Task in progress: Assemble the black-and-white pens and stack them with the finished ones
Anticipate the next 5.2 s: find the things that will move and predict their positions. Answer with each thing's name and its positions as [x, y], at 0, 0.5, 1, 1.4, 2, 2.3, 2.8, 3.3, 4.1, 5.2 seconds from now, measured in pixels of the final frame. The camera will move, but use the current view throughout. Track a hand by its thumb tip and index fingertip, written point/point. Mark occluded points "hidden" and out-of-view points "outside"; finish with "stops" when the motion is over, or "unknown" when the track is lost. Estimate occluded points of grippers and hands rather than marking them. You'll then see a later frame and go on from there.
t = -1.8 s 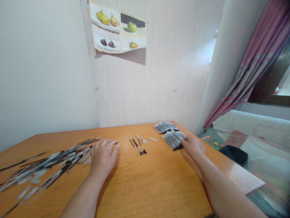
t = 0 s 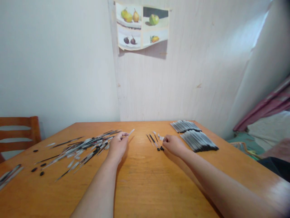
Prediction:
translucent white pen barrel: [128, 134] [129, 134] [130, 147] [134, 147] [136, 140] [138, 141] [140, 143] [142, 143] [144, 145] [146, 150]
thin black ink refill: [150, 139] [150, 139] [143, 140] [141, 143] [150, 136] [150, 139] [149, 141] hidden hidden hidden
small black pen end piece: [162, 148] [162, 148] [162, 148] [162, 148] [162, 148] [162, 148] [162, 148] [162, 148] [158, 146] [151, 151]
left hand: [127, 137]/[128, 136] [128, 131]/[127, 130] [133, 134]/[132, 137] [137, 137]/[138, 137] [137, 144]/[142, 141] [139, 145]/[144, 144] [141, 147]/[146, 146] [144, 147]/[149, 145] [145, 150]/[151, 149] [145, 153]/[151, 155]
right hand: [166, 143]/[165, 145] [155, 146]/[154, 143] [149, 145]/[151, 146] [145, 147]/[145, 149] [160, 135]/[159, 132] [159, 138]/[158, 135] [158, 138]/[157, 137] [162, 138]/[163, 140] [161, 149]/[160, 150] [157, 153]/[154, 154]

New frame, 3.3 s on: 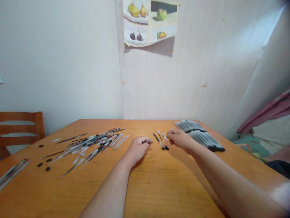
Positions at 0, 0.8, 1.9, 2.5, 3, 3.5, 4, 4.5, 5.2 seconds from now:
translucent white pen barrel: [147, 141] [149, 144] [151, 149] [151, 148] [151, 147] stops
small black pen end piece: [167, 148] [163, 145] [156, 149] [156, 148] [156, 147] [156, 146] [156, 146] hidden hidden
left hand: [150, 146]/[154, 144] [150, 149]/[156, 147] [150, 152]/[156, 154] [151, 152]/[156, 153] [152, 152]/[157, 155] [153, 151]/[157, 154] [153, 151]/[157, 154] [153, 151]/[157, 154] [155, 149]/[160, 150]
right hand: [167, 137]/[169, 140] [166, 148]/[165, 149] [162, 152]/[160, 153] [163, 152]/[159, 151] [160, 151]/[158, 149] [157, 146]/[160, 152] [158, 144]/[161, 151] [157, 145]/[160, 152] [158, 146]/[160, 150]

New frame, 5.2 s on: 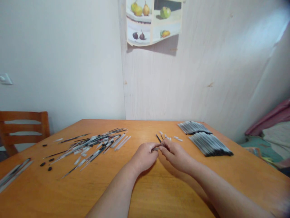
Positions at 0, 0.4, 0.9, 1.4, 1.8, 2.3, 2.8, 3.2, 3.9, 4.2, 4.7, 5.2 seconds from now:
translucent white pen barrel: [155, 148] [156, 149] [159, 148] [160, 149] [149, 137] [145, 142] [144, 138] [146, 139] [149, 138] [149, 138] [159, 143] [163, 149]
translucent pen cap: [180, 140] [180, 140] [180, 140] [180, 140] [180, 140] [182, 140] [161, 149] [161, 149] [162, 146] [162, 147] hidden hidden
left hand: [158, 152]/[163, 152] [162, 151]/[162, 157] [160, 150]/[160, 153] [160, 152]/[157, 157] [152, 141]/[152, 142] [149, 137]/[148, 139] [145, 134]/[143, 135] [147, 135]/[145, 136] [150, 136]/[148, 137] [152, 136]/[150, 138] [158, 147]/[162, 143] [157, 148]/[162, 145]
right hand: [161, 148]/[163, 153] [163, 145]/[167, 151] [165, 143]/[168, 149] [165, 141]/[169, 147] [183, 137]/[181, 136] [180, 141]/[181, 145] [160, 150]/[162, 154] [158, 150]/[160, 153] [159, 148]/[161, 153] [160, 149]/[162, 154] [169, 139]/[168, 146] [169, 152]/[172, 156]

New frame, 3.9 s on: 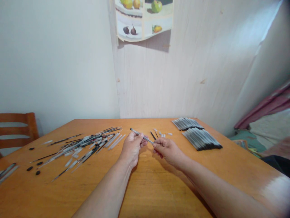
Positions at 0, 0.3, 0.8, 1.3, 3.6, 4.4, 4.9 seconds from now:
translucent white pen barrel: [142, 136] [143, 136] [152, 141] [156, 146] hidden hidden hidden
translucent white pen barrel: hidden hidden hidden hidden hidden [114, 138] [125, 135]
left hand: [144, 134]/[142, 136] [145, 134]/[143, 136] [152, 144]/[155, 141] [151, 146]/[156, 142] [115, 133]/[116, 131] [117, 146]/[119, 145] [125, 136]/[126, 136]
right hand: [153, 146]/[155, 150] [153, 147]/[155, 151] [161, 136]/[161, 143] [163, 149]/[165, 152] [176, 126]/[177, 129] [165, 139]/[165, 140] [159, 144]/[159, 142]

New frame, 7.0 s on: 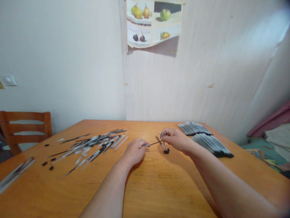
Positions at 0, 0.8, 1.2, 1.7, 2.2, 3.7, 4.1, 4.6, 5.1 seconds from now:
small black pen end piece: [168, 150] [168, 150] [168, 149] [172, 145] [158, 138] [154, 141] [153, 144] stops
left hand: [145, 147]/[150, 147] [146, 147]/[151, 145] [147, 148]/[151, 146] [147, 148]/[151, 146] [149, 148]/[154, 145] [149, 149]/[155, 151] stops
right hand: [164, 140]/[162, 140] [179, 139]/[176, 138] [171, 149]/[169, 149] [175, 152]/[174, 151] [161, 142]/[159, 140] [157, 146]/[155, 145] [155, 145]/[156, 148] [154, 143]/[157, 146] [154, 140]/[157, 147]

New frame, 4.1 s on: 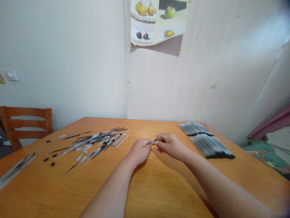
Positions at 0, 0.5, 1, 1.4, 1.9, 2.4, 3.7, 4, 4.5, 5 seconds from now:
translucent white pen barrel: [150, 144] [150, 142] [150, 143] [151, 143] [151, 143] [152, 143] [144, 140] [143, 140] [143, 138] [142, 135]
translucent pen cap: hidden [177, 138] [177, 138] [177, 138] [177, 138] [177, 138] [177, 138] [179, 140] [176, 138] [158, 145]
left hand: [150, 147]/[154, 151] [149, 147]/[154, 150] [150, 146]/[154, 151] [150, 147]/[155, 151] [150, 147]/[155, 150] [156, 145]/[156, 149] [148, 136]/[147, 137] [146, 134]/[144, 136] [145, 133]/[143, 135] [142, 132]/[140, 134]
right hand: [156, 144]/[157, 147] [156, 142]/[158, 145] [156, 139]/[159, 146] [155, 141]/[159, 146] [155, 141]/[159, 146] [158, 138]/[163, 144] [179, 140]/[177, 139] [180, 141]/[178, 141] [176, 139]/[176, 144] [157, 145]/[159, 153]

